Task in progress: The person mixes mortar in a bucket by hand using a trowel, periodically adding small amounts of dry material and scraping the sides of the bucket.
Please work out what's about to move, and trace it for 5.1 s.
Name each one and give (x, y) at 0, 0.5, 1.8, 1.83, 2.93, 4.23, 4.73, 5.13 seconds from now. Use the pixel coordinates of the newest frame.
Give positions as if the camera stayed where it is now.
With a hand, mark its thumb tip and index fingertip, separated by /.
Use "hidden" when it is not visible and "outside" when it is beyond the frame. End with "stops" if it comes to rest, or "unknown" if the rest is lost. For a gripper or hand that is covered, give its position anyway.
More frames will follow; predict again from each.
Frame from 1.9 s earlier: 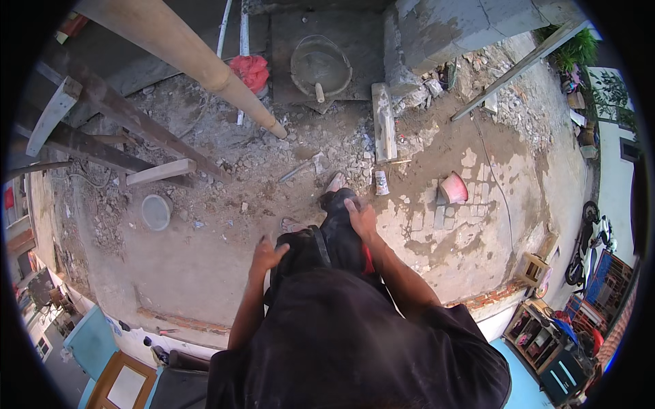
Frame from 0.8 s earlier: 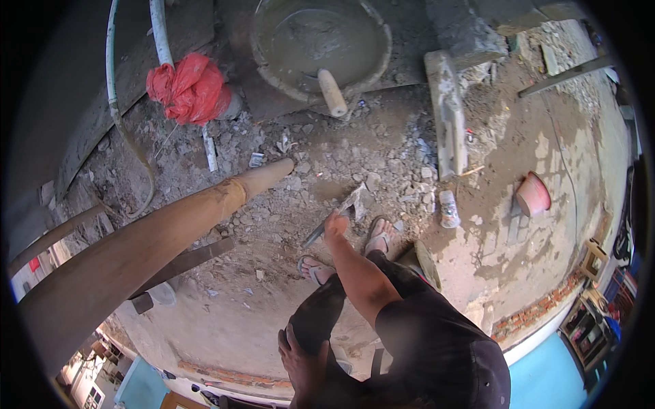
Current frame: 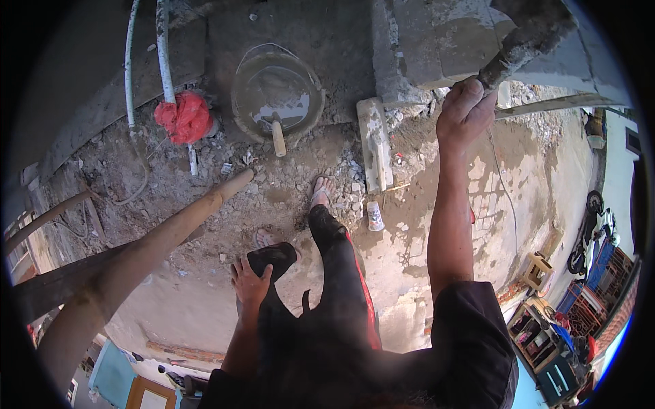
metal-handled hatchet: (515, 53) (488, 50) (410, 9) (402, 14) (394, 25) hidden hidden hidden
left hand: (270, 267)/(243, 254) (287, 249)/(268, 235) (285, 226)/(267, 209) (286, 223)/(268, 206) (272, 209)/(253, 195) (246, 177)/(228, 166) (255, 199)/(233, 190) (252, 200)/(227, 191)
right hand: (468, 82)/(462, 86) (441, 72)/(437, 81) (405, 21)/(416, 28) (400, 30)/(412, 37) (398, 46)/(408, 57) (355, 55)/(358, 44) (288, 52)/(283, 46) (261, 19)/(253, 13)

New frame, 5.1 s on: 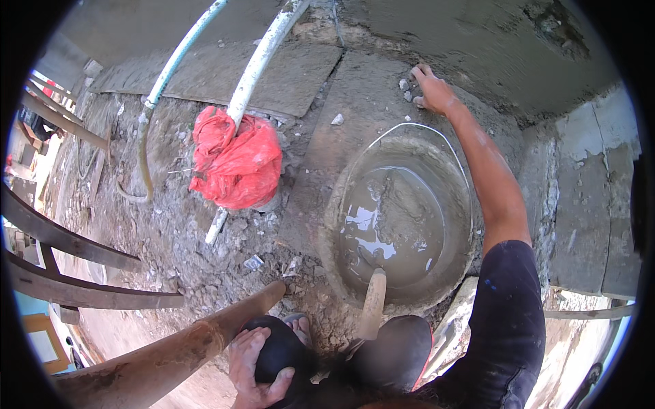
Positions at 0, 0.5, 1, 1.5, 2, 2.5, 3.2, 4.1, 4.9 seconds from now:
wooden-handled trowel: (376, 291) (376, 291) (376, 291) (376, 291) (376, 291) (365, 273) (409, 217) (398, 196) (392, 260)
mortar bucket with wire handle: (401, 223) (401, 223) (401, 223) (401, 223) (401, 223) (401, 223) (378, 212) (378, 214) (391, 216)
left hand: (292, 367)/(258, 334) (287, 361)/(257, 325) (288, 352)/(259, 318) (281, 347)/(253, 316) (280, 343)/(255, 312) (324, 233)/(298, 198) (334, 172)/(324, 178) (333, 165)/(323, 166) (346, 164)/(344, 166)
right hand: (420, 94)/(414, 80) (420, 108)/(418, 100) (401, 90)/(394, 80) (338, 106)/(338, 99) (341, 132)/(338, 135) (362, 291)/(394, 283) (448, 264)/(458, 249) (437, 232)/(435, 216) (400, 267)/(391, 285)

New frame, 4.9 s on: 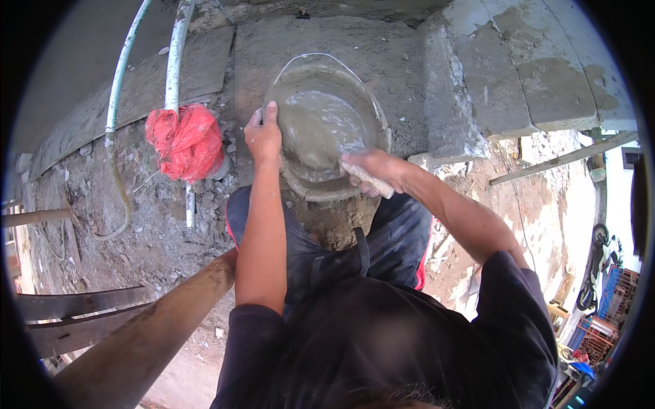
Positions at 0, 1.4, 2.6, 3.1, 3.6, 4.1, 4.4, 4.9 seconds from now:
wooden-handled trowel: (343, 164) (303, 81) (348, 166) (340, 168) (347, 132) (325, 143) (352, 142) (345, 186)
mortar bucket with wire handle: (326, 131) (325, 150) (324, 148) (323, 148) (326, 146) (320, 147) stops
left hand: (272, 103)/(272, 107) (271, 148)/(273, 148) (277, 146)/(281, 147) (276, 148)/(278, 146) (277, 144)/(281, 146) stops
right hand: (343, 155)/(345, 174) (318, 90)/(321, 87) (351, 174)/(360, 169) (340, 160)/(345, 176) (361, 137)/(378, 143) (365, 149)/(361, 144) (375, 145)/(371, 135) (343, 188)/(354, 192)

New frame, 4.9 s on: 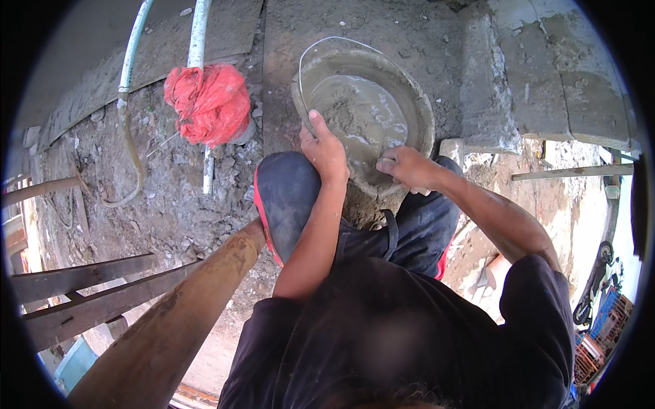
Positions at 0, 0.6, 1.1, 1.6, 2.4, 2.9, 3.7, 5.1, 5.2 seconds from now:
wooden-handled trowel: (381, 164) (408, 85) (410, 129) (402, 147) (393, 103) (386, 96) (390, 154) (377, 166) (377, 162)
left hand: (313, 113)/(317, 111) (308, 118)/(307, 119) (320, 111)/(319, 111) (318, 113)/(321, 113) (311, 112)/(313, 109) (311, 114)/(313, 112) (307, 110)/(309, 110) (313, 111)/(316, 111) (313, 111)/(316, 111)
right hand: (379, 165)/(389, 171) (437, 108)/(445, 102) (425, 132)/(429, 128) (411, 155)/(427, 158) (416, 115)/(430, 108) (432, 111)/(428, 101) (397, 147)/(392, 159) (380, 172)/(389, 176) (376, 169)/(383, 175)

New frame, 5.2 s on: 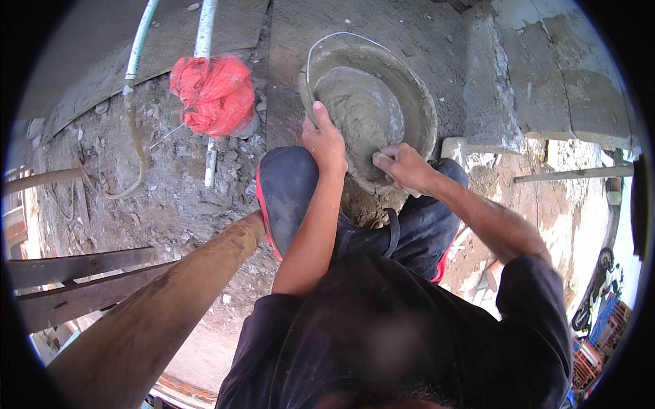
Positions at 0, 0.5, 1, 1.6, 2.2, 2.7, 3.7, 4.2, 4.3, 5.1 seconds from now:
wooden-handled trowel: (377, 156) (389, 93) (393, 118) (386, 153) (400, 90) (388, 135) (394, 155) (375, 154) (385, 171) (391, 184)
left hand: (313, 104)/(316, 106) (312, 103)/(313, 107) (313, 103)/(315, 102) (312, 104)/(317, 106) (311, 103)/(314, 105) (310, 103)/(312, 105) (318, 104)/(318, 105) (318, 121)/(275, 117) (335, 142)/(287, 123) (327, 295)/(301, 271)
right hand: (376, 163)/(383, 169) (420, 119)/(425, 114) (408, 134)/(409, 127) (393, 161)/(400, 158) (422, 121)/(430, 115) (406, 144)/(415, 135) (401, 167)/(411, 166) (390, 141)/(371, 151) (397, 149)/(381, 157) (393, 174)/(395, 168)

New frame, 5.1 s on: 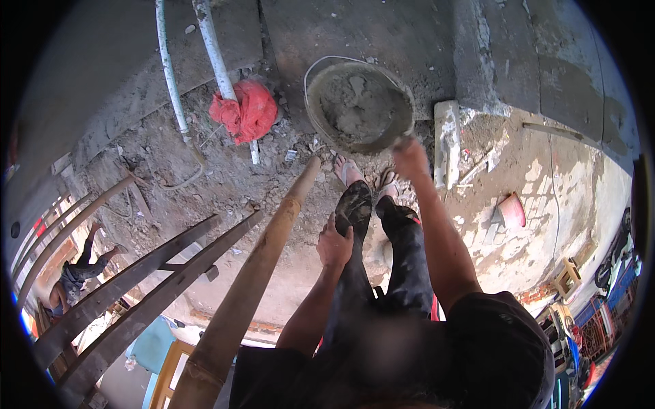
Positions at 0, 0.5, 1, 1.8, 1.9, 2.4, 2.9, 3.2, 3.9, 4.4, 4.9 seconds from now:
wooden-handled trowel: (394, 146) (384, 83) (385, 132) (404, 137) (411, 132) (364, 136) stops
left hand: (350, 229)/(333, 214) (352, 226)/(335, 212) (352, 224)/(336, 210) (350, 242)/(326, 231) (349, 252)/(322, 237) (319, 287)/(298, 261) (304, 287)/(285, 263) (304, 282)/(293, 275) (306, 314)/(297, 298) (254, 319)/(264, 317) (329, 325)/(324, 306)
right hand: (389, 146)/(393, 138) (387, 115)/(390, 115) (377, 139)/(386, 134) (404, 153)/(415, 152) (410, 150)/(418, 146) (360, 222)/(363, 215) (374, 311)/(375, 305) (354, 318)/(360, 306) (385, 324)/(392, 313) (318, 343)/(331, 327) (386, 292)/(389, 285)

